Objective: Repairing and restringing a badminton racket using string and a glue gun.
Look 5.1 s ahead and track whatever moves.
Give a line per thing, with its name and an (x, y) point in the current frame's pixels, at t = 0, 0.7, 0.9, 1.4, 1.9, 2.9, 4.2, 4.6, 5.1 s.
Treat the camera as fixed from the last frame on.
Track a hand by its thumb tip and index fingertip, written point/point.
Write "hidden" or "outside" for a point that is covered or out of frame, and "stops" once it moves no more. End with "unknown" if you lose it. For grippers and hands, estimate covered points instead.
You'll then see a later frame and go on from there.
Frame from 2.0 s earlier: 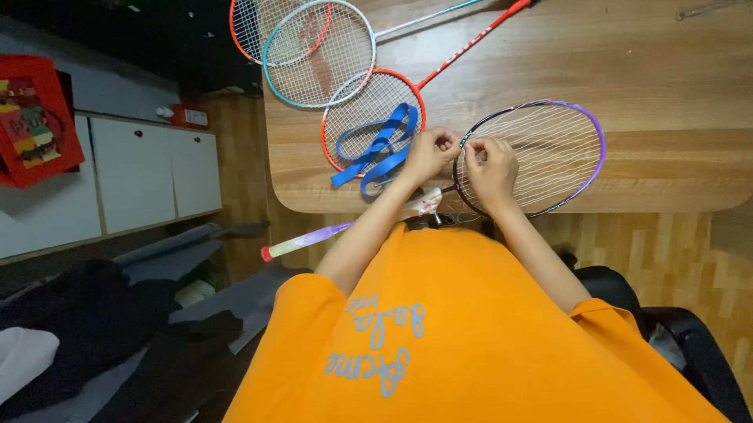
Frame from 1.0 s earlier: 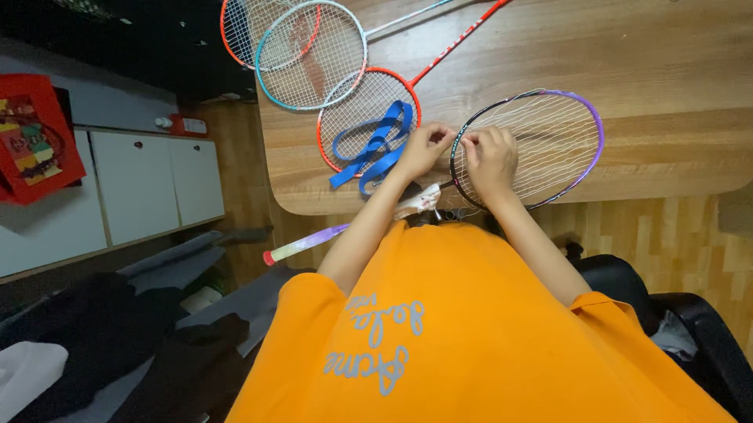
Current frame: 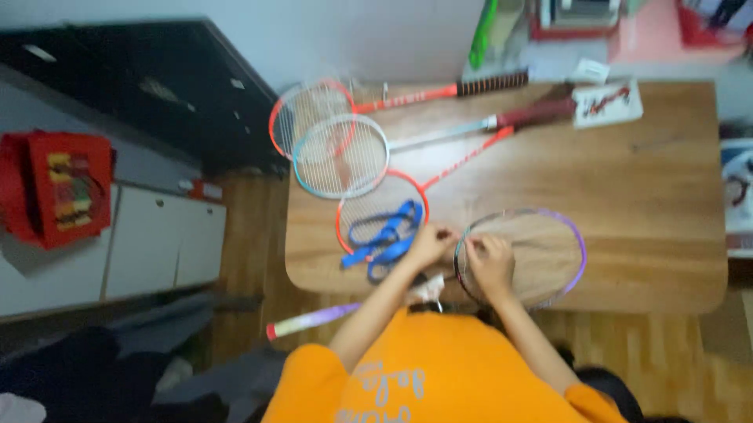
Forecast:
purple and black badminton racket: (521, 257) (514, 251) (515, 255) (520, 244) (517, 244) (511, 248) (521, 259) (524, 267) (482, 215)
long white racket string: (461, 239) (453, 235) (456, 236) (456, 232) (458, 232) (457, 235) (471, 238) (476, 246) (430, 221)
left hand: (459, 239)/(456, 238) (453, 239)/(451, 230) (454, 237)/(453, 233) (448, 237)/(457, 225) (450, 246)/(456, 231) (448, 250)/(455, 229) (464, 249)/(472, 229) (390, 296)/(361, 298) (389, 313)/(375, 336)
right hand: (466, 242)/(471, 244) (459, 237)/(462, 235) (458, 237)/(463, 239) (463, 231)/(467, 232) (462, 233)/(466, 233) (461, 231)/(463, 233) (475, 240)/(478, 241) (474, 240)/(477, 240) (427, 220)/(430, 220)

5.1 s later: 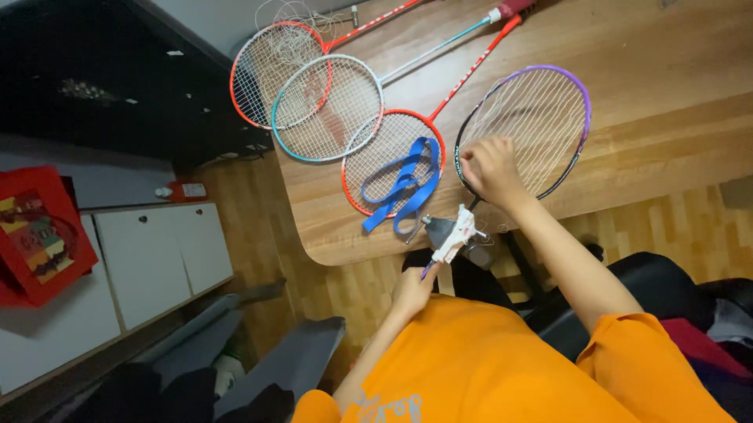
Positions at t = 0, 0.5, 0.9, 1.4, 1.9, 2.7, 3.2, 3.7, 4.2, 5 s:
left hand: (438, 266)/(430, 291) (431, 189)/(429, 177) (451, 174)/(450, 161) (452, 173)/(452, 164) (451, 174)/(452, 166) (453, 175)/(454, 167) (454, 175)/(453, 167) (454, 175)/(456, 168) (456, 178)/(458, 169) (458, 170)/(457, 164)

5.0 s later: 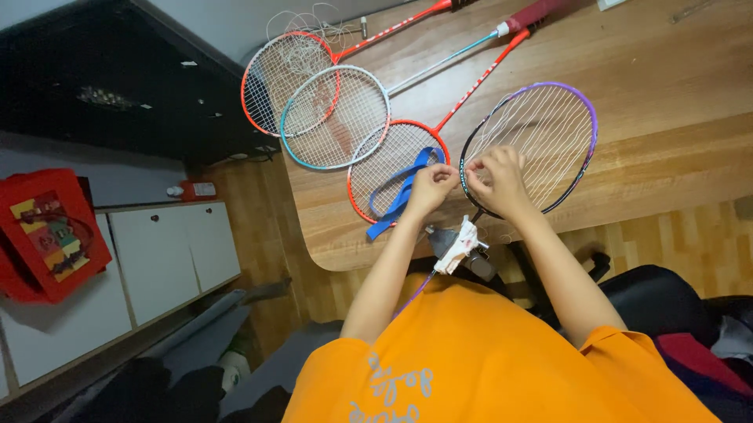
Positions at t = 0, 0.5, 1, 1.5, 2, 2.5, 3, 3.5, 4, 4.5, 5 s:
purple and black badminton racket: (528, 150) (531, 150) (532, 149) (535, 149) (536, 150) (539, 148) (544, 145) (546, 147) (541, 147) (545, 136) (545, 129)
long white racket string: (464, 172) (463, 169) (465, 169) (470, 169) (470, 168) (471, 167) (475, 166) (475, 165) (473, 165) (480, 159) (479, 156)
left hand: (461, 179)/(460, 173) (460, 177)/(464, 173) (462, 176)/(465, 171) (464, 176)/(465, 172) (464, 174)/(464, 171) (467, 172)/(469, 169) (470, 172)/(471, 169) (470, 171)/(471, 169) (466, 169)/(468, 167) (478, 169)/(468, 156) (484, 167)/(473, 151)
right hand: (465, 173)/(472, 171) (468, 167)/(473, 169) (469, 169)/(477, 171) (472, 170)/(477, 173) (473, 169)/(478, 171) (478, 168)/(483, 171) (480, 166)/(485, 168) (480, 162)/(487, 165) (481, 166)/(487, 165) (487, 156)/(491, 155) (484, 151)/(492, 150)

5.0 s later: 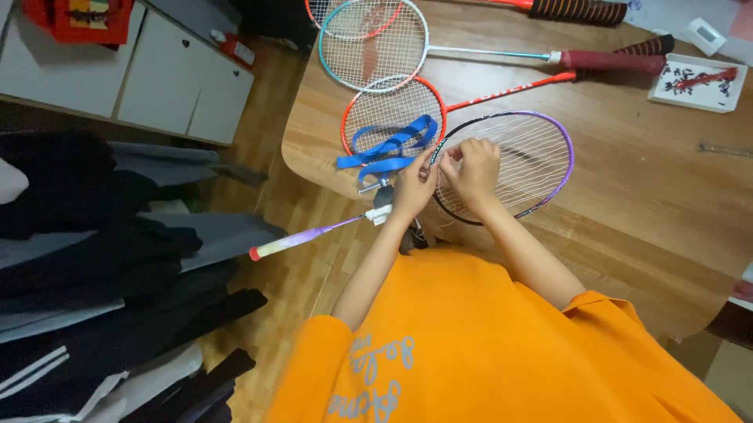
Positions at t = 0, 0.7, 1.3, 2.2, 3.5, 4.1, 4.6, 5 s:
purple and black badminton racket: (504, 167) (510, 166) (510, 167) (510, 166) (512, 171) (497, 178) (497, 178) (485, 176)
long white racket string: (439, 156) (442, 156) (443, 155) (443, 156) (445, 150) (396, 133) (310, 97) (270, 112)
left hand: (438, 169)/(437, 150) (440, 168)/(434, 149) (440, 168)/(435, 146) (442, 169)/(436, 146) (440, 148)/(443, 146) (315, 67)/(318, 76) (139, 20)/(149, 28) (75, 61)/(85, 69)
right hand: (446, 155)/(452, 158) (447, 151)/(454, 155) (450, 153)/(455, 155) (450, 153)/(455, 157) (447, 158)/(454, 156) (475, 181)/(475, 180) (450, 150)/(456, 129) (441, 130)/(435, 131)

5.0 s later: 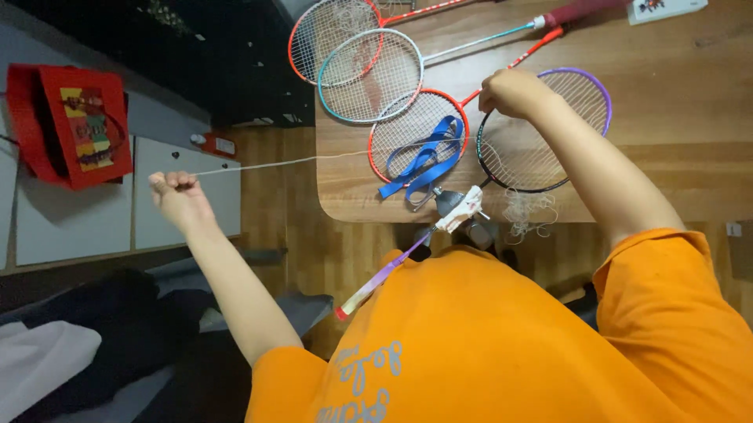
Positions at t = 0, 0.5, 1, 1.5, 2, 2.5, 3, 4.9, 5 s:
long white racket string: (324, 156) (307, 178) (287, 193) (290, 188) (295, 202) (291, 210) (317, 185) hidden (299, 201)
left hand: (151, 176)/(161, 180) (112, 220)/(94, 223) (30, 282)/(51, 278) (51, 266)/(57, 264) outside/(15, 320) (22, 350)/outside (231, 191)/(213, 179) unknown
right hand: (492, 104)/(485, 108) (484, 118)/(486, 113) (472, 115)/(480, 116) (469, 121)/(482, 120) (489, 119)/(474, 115) (450, 140)/(442, 137) (365, 174)/(357, 173) (477, 186)/(479, 162) (440, 169)/(441, 144)

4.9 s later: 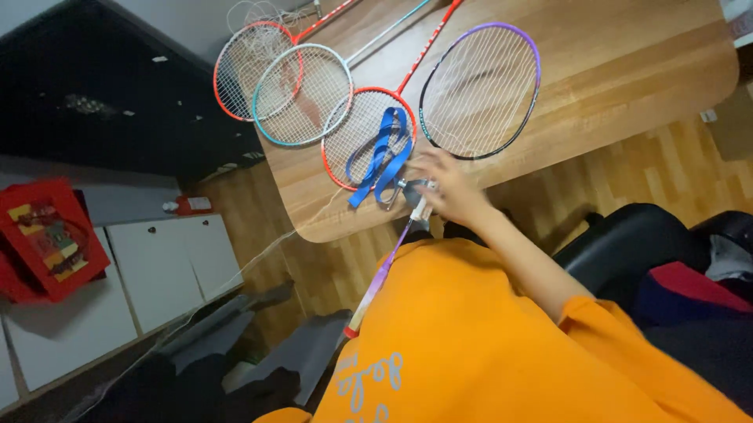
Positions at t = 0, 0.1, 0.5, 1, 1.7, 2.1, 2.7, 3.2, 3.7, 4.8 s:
long white racket string: hidden (276, 244) (303, 265) (289, 198) (328, 245) (326, 214) (274, 213) (305, 253) (386, 163) (370, 161)
right hand: (419, 184)/(410, 161) (382, 178)/(372, 154) (325, 259)/(325, 261) (354, 219)/(330, 207) (316, 288)/(317, 288) (363, 212)/(351, 212) (398, 178)/(392, 167) (358, 158)/(352, 162) (381, 194)/(374, 196) (577, 213)/(574, 207)

